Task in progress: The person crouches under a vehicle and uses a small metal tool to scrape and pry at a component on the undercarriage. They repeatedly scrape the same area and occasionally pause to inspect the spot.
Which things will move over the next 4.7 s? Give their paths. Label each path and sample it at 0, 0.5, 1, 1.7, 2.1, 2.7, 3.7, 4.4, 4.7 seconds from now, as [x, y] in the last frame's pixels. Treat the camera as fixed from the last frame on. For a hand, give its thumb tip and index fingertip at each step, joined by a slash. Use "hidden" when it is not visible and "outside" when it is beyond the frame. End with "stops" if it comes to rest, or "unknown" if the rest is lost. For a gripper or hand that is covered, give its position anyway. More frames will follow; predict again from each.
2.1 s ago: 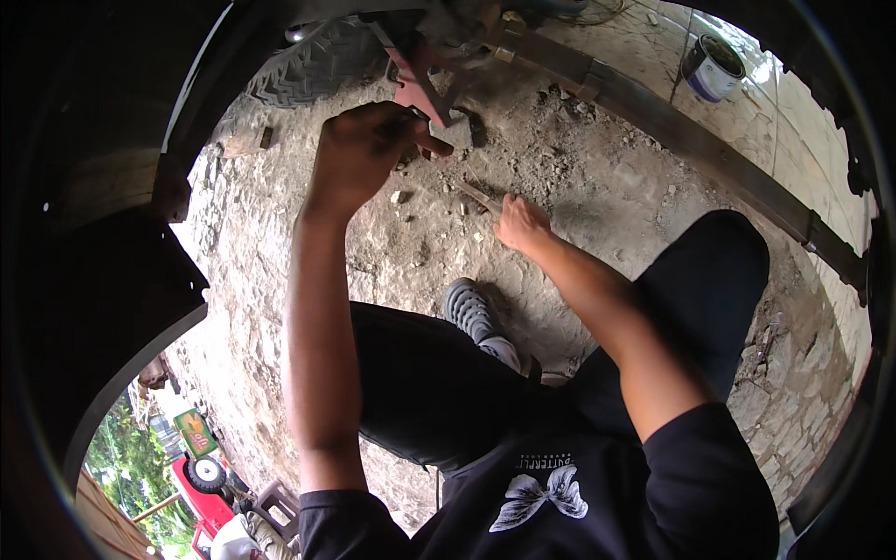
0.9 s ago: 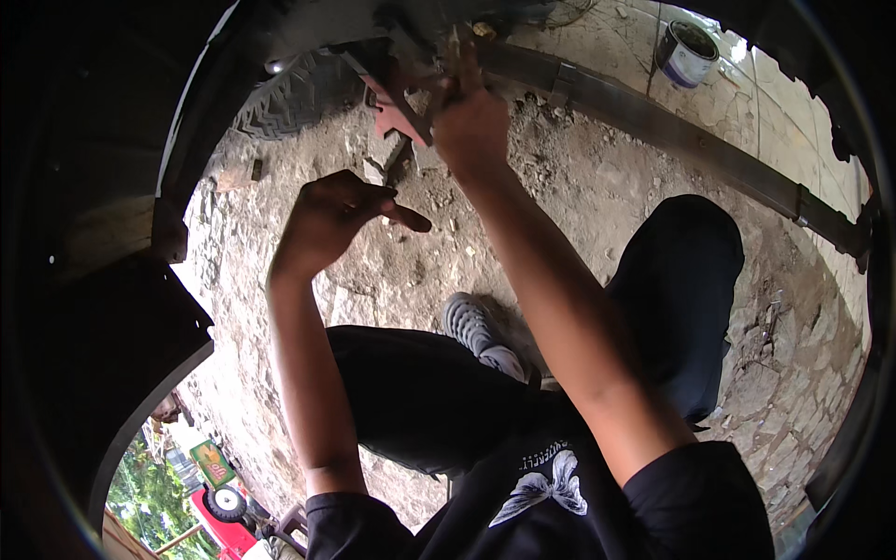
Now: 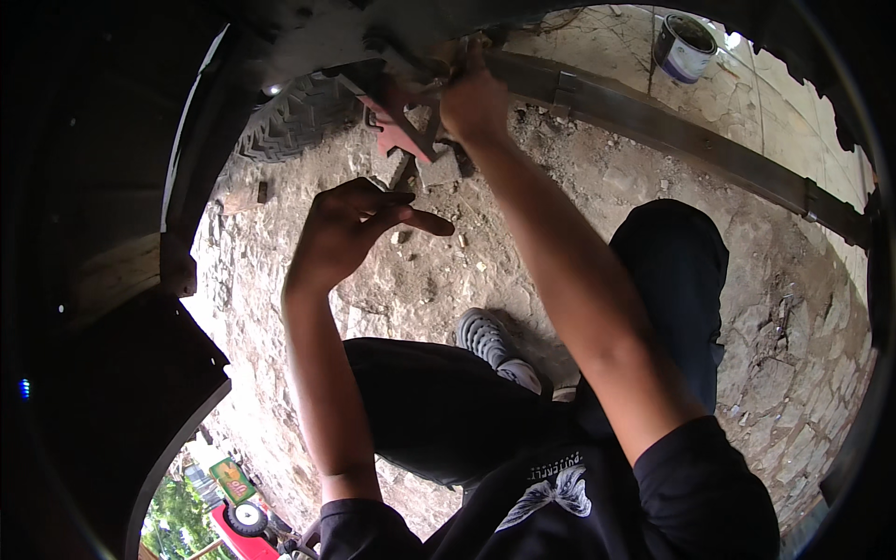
wooden-handled wire brush: [459, 63] [472, 100] [529, 92] [495, 69] [505, 70] [504, 60] [522, 81] [528, 106] [507, 79]
left hand: [406, 213]/[405, 202] [418, 226]/[418, 223] [384, 228]/[392, 212] [383, 203]/[397, 164] [379, 221]/[392, 190] [392, 213]/[405, 183] [374, 250]/[349, 177] [327, 223]/[316, 190] [343, 218]/[328, 177]
right hand: [454, 74]/[474, 39] [459, 152]/[486, 107] [537, 132]/[530, 125] [517, 107]/[510, 63] [502, 106]/[522, 59] [490, 78]/[509, 47] [522, 114]/[535, 73] [528, 140]/[539, 96] [502, 98]/[513, 54]

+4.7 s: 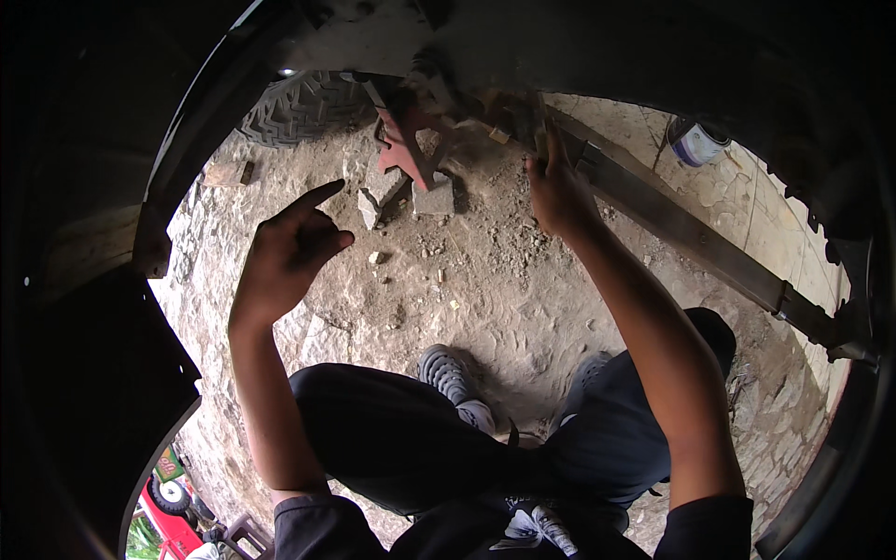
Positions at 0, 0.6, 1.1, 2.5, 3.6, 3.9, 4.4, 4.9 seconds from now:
wooden-handled wire brush: [540, 133] [545, 147] [523, 125] [510, 123] [492, 119] [491, 130] [511, 113] [509, 106]
left hand: [347, 239]/[340, 190] [399, 245]/[387, 176] [425, 266]/[387, 176] [453, 272]/[446, 209] [370, 219]/[358, 175] [373, 234]/[371, 193] [338, 259]/[330, 223] [380, 245]/[379, 205]
right hand: [530, 151]/[553, 110] [526, 190]/[558, 142] [512, 162]/[531, 99] [480, 190]/[517, 126] [454, 158]/[512, 102] [440, 177]/[505, 134] [477, 139]/[535, 99] [485, 131]/[524, 77]

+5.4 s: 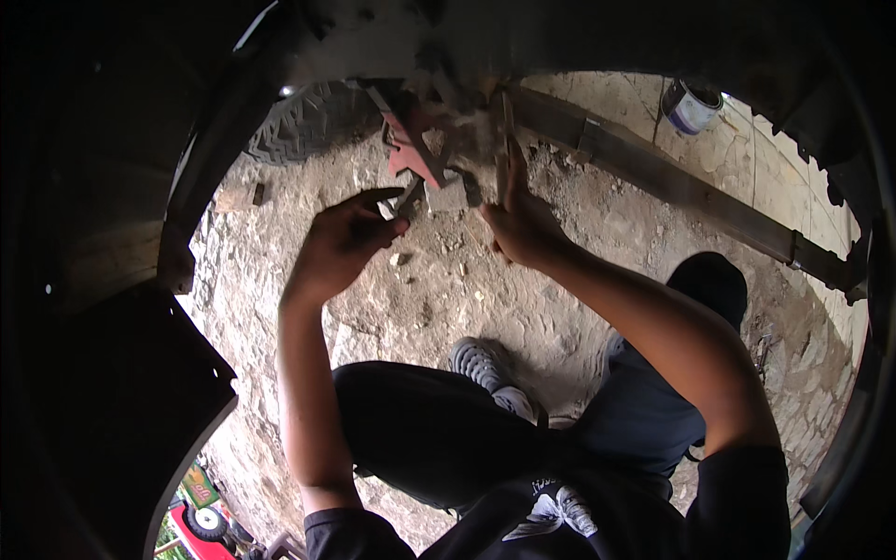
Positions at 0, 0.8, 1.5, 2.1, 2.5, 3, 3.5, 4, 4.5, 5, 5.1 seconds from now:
wooden-handled wire brush: [504, 143] [560, 131] [507, 116] [499, 102] [529, 138] [541, 128] [510, 115] [501, 107] [521, 119] [533, 109] [533, 109]
left hand: [405, 228]/[398, 195] [479, 222]/[465, 205] [434, 255]/[420, 247] [440, 270]/[427, 257] [486, 274]/[458, 254] [548, 324]/[531, 281] [531, 314]/[506, 274] [497, 210]/[455, 172] [465, 220]/[437, 187] [466, 243]/[439, 198] [461, 247]/[436, 204]
right hand: [484, 207]/[520, 144] [574, 170]/[579, 115] [503, 171]/[531, 102] [488, 121]/[523, 82] [520, 180]/[542, 131] [544, 162]/[553, 120] [504, 145]/[523, 93] [496, 142]/[520, 90] [528, 189]/[548, 125] [526, 148]/[546, 92] [521, 142]/[544, 85]

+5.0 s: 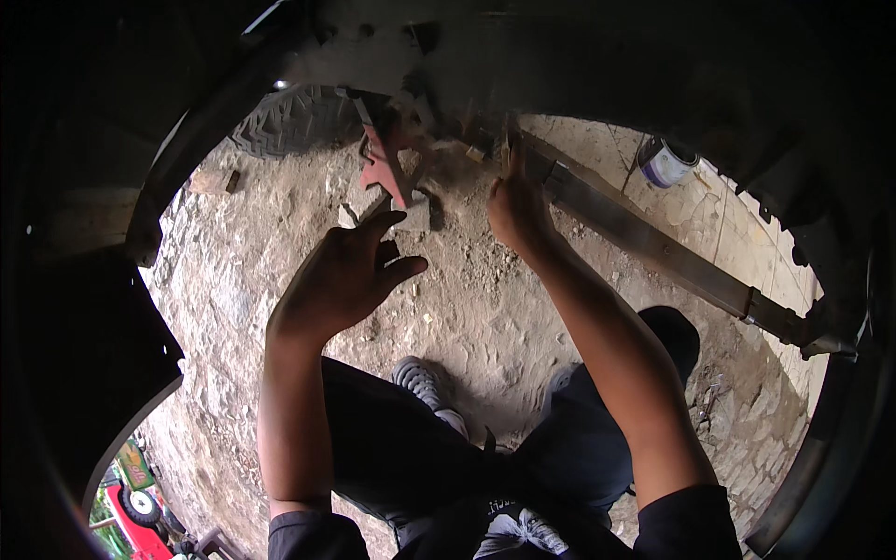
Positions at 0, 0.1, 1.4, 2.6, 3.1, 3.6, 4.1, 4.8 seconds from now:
wooden-handled wire brush: [508, 144] [509, 145] [591, 167] [587, 183] [566, 177] [576, 188] [567, 152] [559, 147]
left hand: [420, 263]/[402, 217] [415, 266]/[398, 222] [377, 340]/[357, 294] [384, 364]/[371, 306] [389, 354]/[373, 297] [367, 358]/[349, 314] [389, 360]/[374, 305] [419, 377]/[410, 315]
right hand: [495, 181]/[524, 130] [492, 175]/[524, 123] [604, 208]/[605, 155] [601, 234]/[602, 186] [584, 218]/[577, 171] [585, 250]/[592, 194] [567, 197]/[586, 148] [553, 182]/[577, 138]

